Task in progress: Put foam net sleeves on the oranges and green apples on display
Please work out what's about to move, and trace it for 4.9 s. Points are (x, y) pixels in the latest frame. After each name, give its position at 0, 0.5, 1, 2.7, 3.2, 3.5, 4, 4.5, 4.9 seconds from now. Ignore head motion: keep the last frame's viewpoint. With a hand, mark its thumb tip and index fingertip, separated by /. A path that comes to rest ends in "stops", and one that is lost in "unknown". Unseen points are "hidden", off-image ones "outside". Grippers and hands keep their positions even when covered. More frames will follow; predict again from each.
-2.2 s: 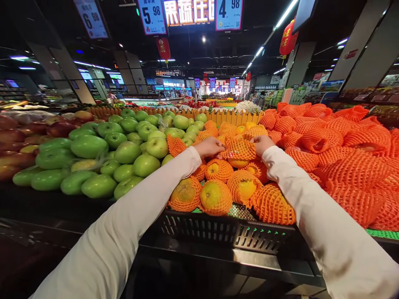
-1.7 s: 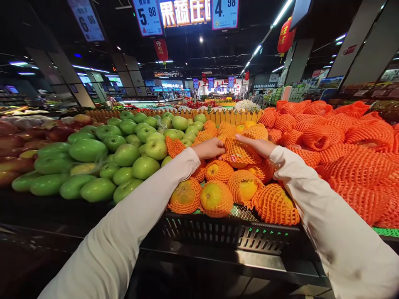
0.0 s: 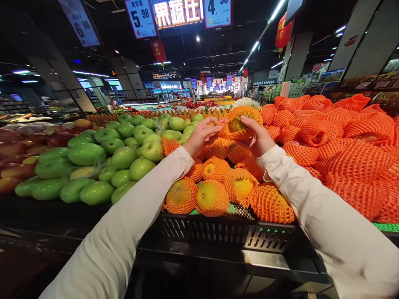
orange in foam net: (242, 123) (235, 133) (229, 137) (201, 122) (229, 103) (225, 121) hidden hidden hidden
yellow-green orange: hidden hidden hidden hidden hidden hidden hidden (237, 102) (227, 148)
left hand: (223, 128)/(216, 125) (220, 129)/(217, 123) (227, 137)/(224, 126) (205, 118)/(190, 113) (230, 114)/(229, 99) (234, 122)/(228, 114) (236, 122)/(228, 117) (238, 109)/(234, 91) (224, 143)/(224, 132)
right hand: (238, 114)/(235, 118) (229, 123)/(229, 128) (238, 120)/(231, 132) (233, 169)/(230, 172) (229, 170)/(229, 169) (228, 170)/(228, 168) (229, 172)/(228, 168) (229, 140)/(240, 128) (222, 167)/(224, 134)

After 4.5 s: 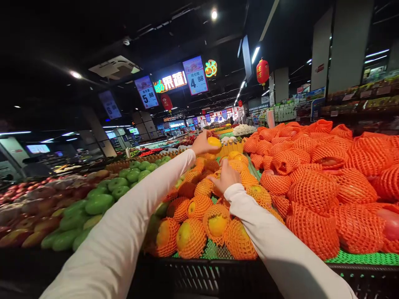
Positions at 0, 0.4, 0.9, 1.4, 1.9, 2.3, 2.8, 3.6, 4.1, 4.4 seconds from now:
yellow-green orange: (214, 145) (209, 185) (215, 187) (220, 183) (213, 184) (217, 187) (216, 188) (207, 195) stops
orange foam net sleeve: (163, 189) (163, 189) (170, 195) (170, 184) (170, 170) (183, 182) (184, 178) (188, 179) (184, 183) (192, 188)
left hand: (217, 150)/(211, 137) (203, 182)/(204, 172) (177, 191)/(168, 186) unknown
right hand: (209, 178)/(219, 166) (206, 203)/(207, 172) (208, 201)/(208, 175) (208, 187)/(214, 170) (202, 192)/(212, 175) (209, 195)/(215, 180) (209, 198)/(212, 183) (197, 171)/(200, 174) (195, 176)/(205, 169) (196, 168)/(206, 175)

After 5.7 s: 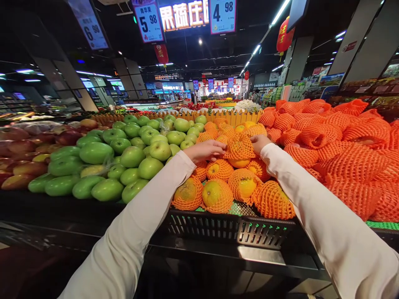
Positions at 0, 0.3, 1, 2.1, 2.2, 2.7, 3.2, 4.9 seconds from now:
yellow-green orange: (239, 157) (239, 156) (238, 154) (238, 133) (238, 132) (236, 132) (224, 140) (226, 139)
orange foam net sleeve: (239, 148) (241, 150) (241, 153) (239, 131) (238, 131) (237, 132) (228, 143) (234, 141)
left hand: (227, 155)/(228, 153) (228, 157)/(222, 157) (225, 161)/(227, 157) (225, 129)/(222, 115) (222, 126)/(220, 113) (224, 132)/(222, 128) (227, 131)/(227, 136) unknown

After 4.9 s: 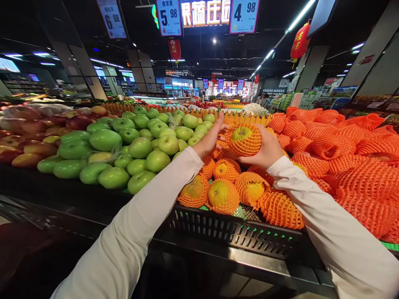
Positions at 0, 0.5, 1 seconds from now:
yellow-green orange: (244, 140) (230, 137) (232, 118)
orange foam net sleeve: (244, 143) (230, 137) (232, 118)
right hand: (237, 157)/(244, 127) (238, 147)/(243, 142) (242, 167)/(245, 148)

